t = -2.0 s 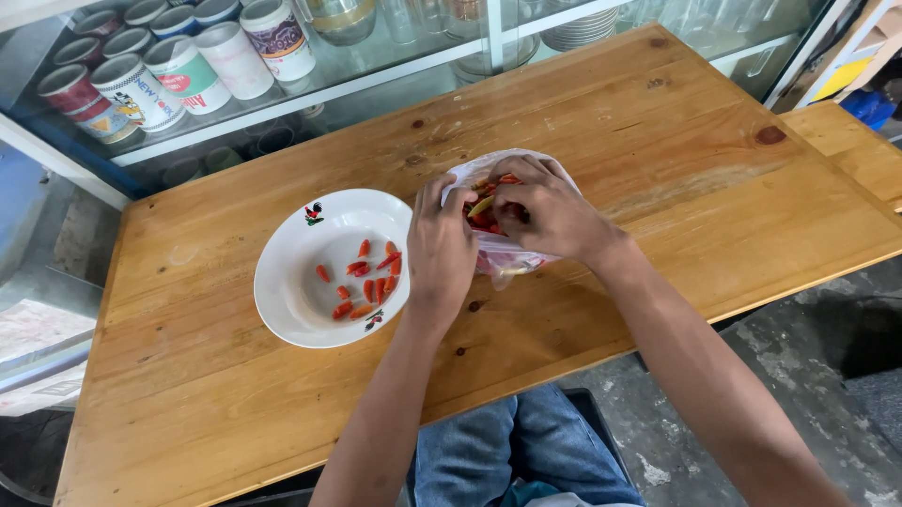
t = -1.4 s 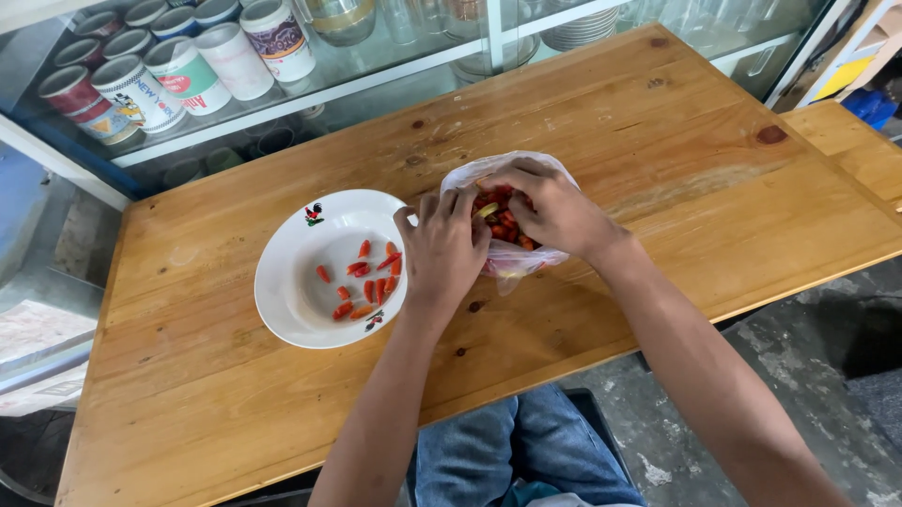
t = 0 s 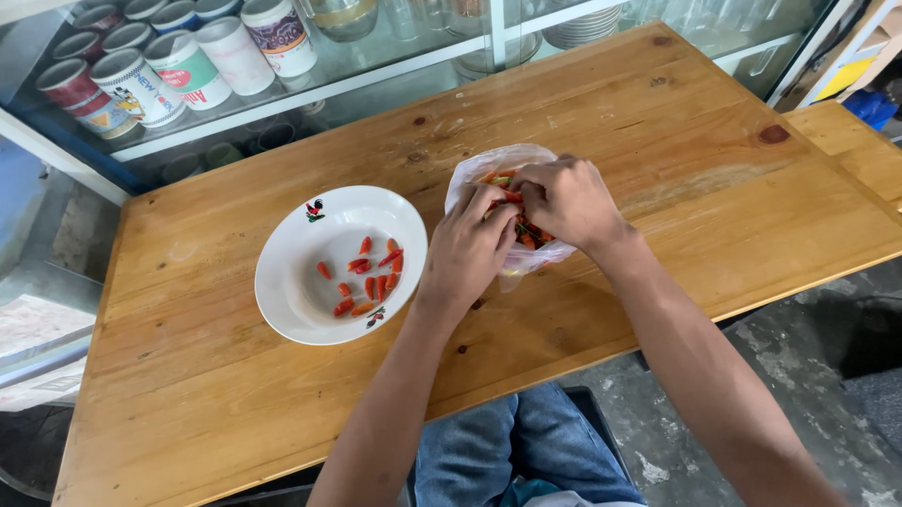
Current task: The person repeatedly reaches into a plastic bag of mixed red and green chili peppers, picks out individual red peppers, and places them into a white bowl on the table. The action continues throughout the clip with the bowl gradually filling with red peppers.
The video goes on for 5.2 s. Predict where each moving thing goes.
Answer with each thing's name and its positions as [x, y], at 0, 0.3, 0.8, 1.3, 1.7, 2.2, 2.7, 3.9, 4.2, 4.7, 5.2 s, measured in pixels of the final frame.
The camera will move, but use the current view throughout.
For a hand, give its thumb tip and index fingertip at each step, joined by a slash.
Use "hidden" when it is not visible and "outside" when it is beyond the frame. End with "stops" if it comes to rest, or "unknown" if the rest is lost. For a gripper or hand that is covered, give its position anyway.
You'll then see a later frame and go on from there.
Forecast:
left hand: [507, 220]/[509, 220] [516, 229]/[520, 212] [523, 232]/[520, 231] [474, 207]/[487, 180] [463, 226]/[474, 173] [464, 223]/[479, 178] [489, 210]/[493, 198] [490, 225]/[486, 217] [488, 216]/[483, 206] [479, 213]/[480, 192] [468, 207]/[471, 194]
right hand: [533, 185]/[523, 190] [538, 165]/[523, 170] [547, 162]/[530, 166] [539, 166]/[518, 163] [496, 217]/[493, 200] [495, 178]/[496, 179] [537, 143]/[549, 183] [508, 199]/[525, 207] [510, 191]/[503, 185] [499, 207]/[492, 196] [518, 173]/[513, 159]

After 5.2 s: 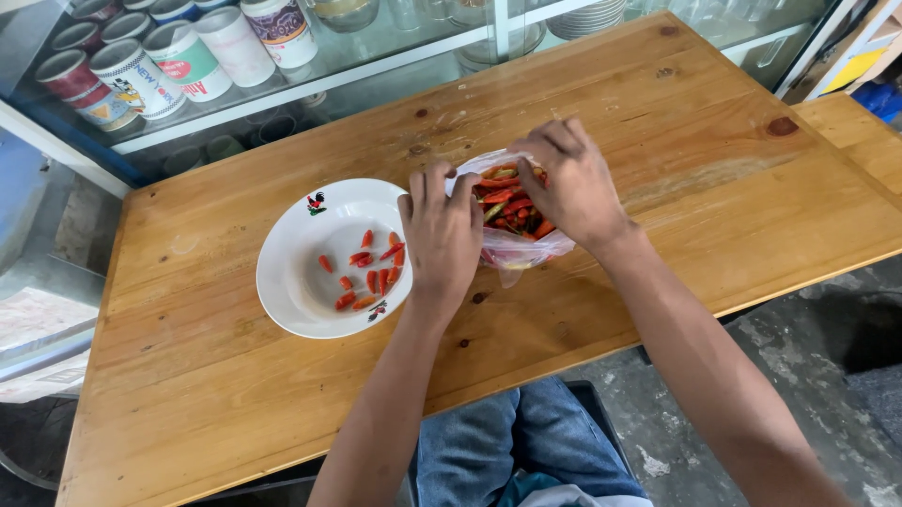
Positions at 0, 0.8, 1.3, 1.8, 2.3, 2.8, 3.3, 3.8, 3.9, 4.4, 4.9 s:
left hand: [469, 200]/[472, 187] [475, 195]/[474, 164] [466, 203]/[472, 184] [466, 206]/[465, 196] [467, 207]/[462, 181] [482, 207]/[476, 186] [495, 215]/[485, 215] [491, 211]/[472, 168] [490, 212]/[482, 190] [475, 205]/[471, 191] [528, 224]/[522, 199]
right hand: [520, 165]/[515, 151] [567, 137]/[540, 130] [485, 197]/[486, 175] [480, 219]/[495, 187] [483, 223]/[485, 183] [510, 171]/[493, 161] [522, 209]/[510, 200] [513, 176]/[501, 163] [521, 176]/[494, 159] [506, 200]/[490, 179] [551, 144]/[549, 130]

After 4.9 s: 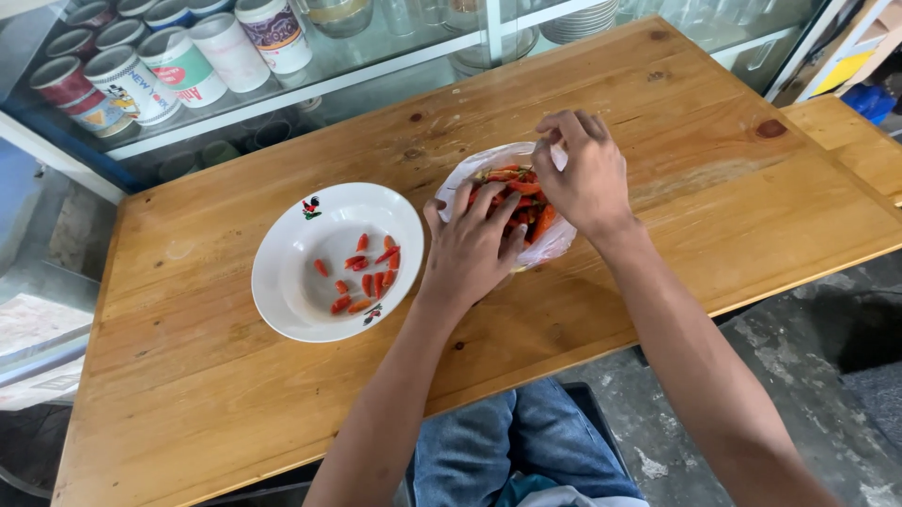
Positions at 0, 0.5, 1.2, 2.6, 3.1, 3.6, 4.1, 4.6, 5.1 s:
left hand: [521, 227]/[515, 202] [517, 233]/[511, 223] [498, 192]/[493, 183] [508, 218]/[513, 211] [525, 243]/[502, 252] [485, 219]/[463, 253] [483, 209]/[464, 246] [461, 198]/[458, 238] [493, 214]/[498, 185]
right hand: [543, 148]/[541, 135] [545, 145]/[536, 135] [525, 169]/[494, 153] [534, 170]/[517, 180] [525, 178]/[510, 186] [500, 259]/[481, 223] [496, 251]/[479, 220] [499, 190]/[486, 164] [534, 153]/[544, 172]

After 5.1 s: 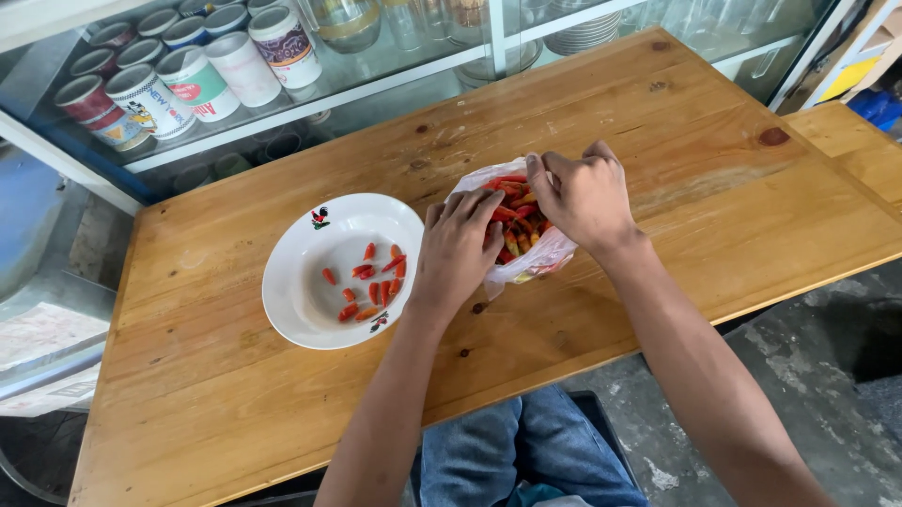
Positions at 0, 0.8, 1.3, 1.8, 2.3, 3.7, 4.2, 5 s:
left hand: [497, 223]/[502, 195] [490, 209]/[500, 196] [468, 216]/[486, 194] [542, 246]/[532, 242] [550, 247]/[545, 249] [500, 222]/[515, 207] [531, 238]/[528, 221] [537, 240]/[524, 236]
right hand: [536, 163]/[546, 182] [527, 187]/[525, 181] [523, 173]/[516, 163] [571, 145]/[556, 138] [531, 193]/[539, 212] [560, 165]/[565, 166] [521, 190]/[502, 160] [533, 204]/[524, 193]

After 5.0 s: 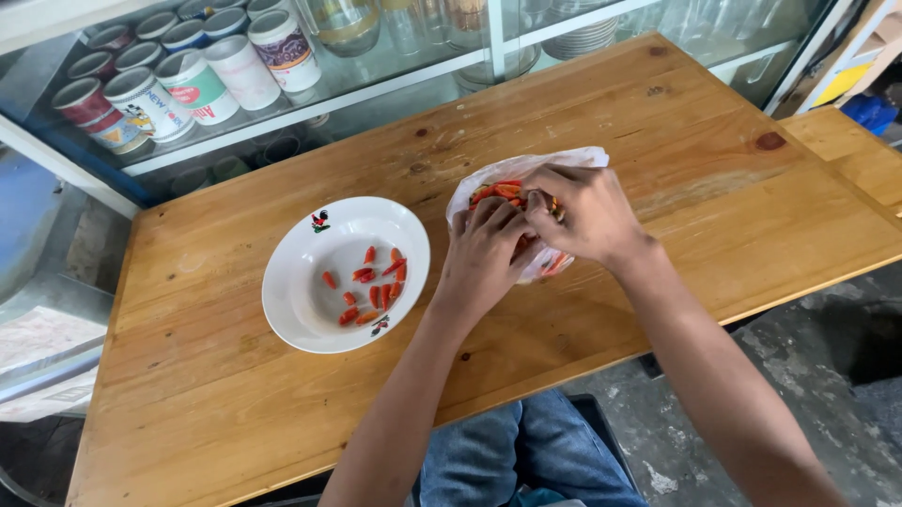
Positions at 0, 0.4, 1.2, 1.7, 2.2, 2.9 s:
left hand: [540, 241]/[527, 237] [514, 231]/[524, 215] [547, 243]/[505, 272] [501, 217]/[501, 218] [493, 229]/[500, 209] [440, 212]/[436, 214]
right hand: [536, 205]/[528, 194] [544, 277]/[558, 254] [567, 277]/[579, 262] [574, 252]/[552, 232] [584, 284]/[565, 268] [496, 148]/[497, 153]

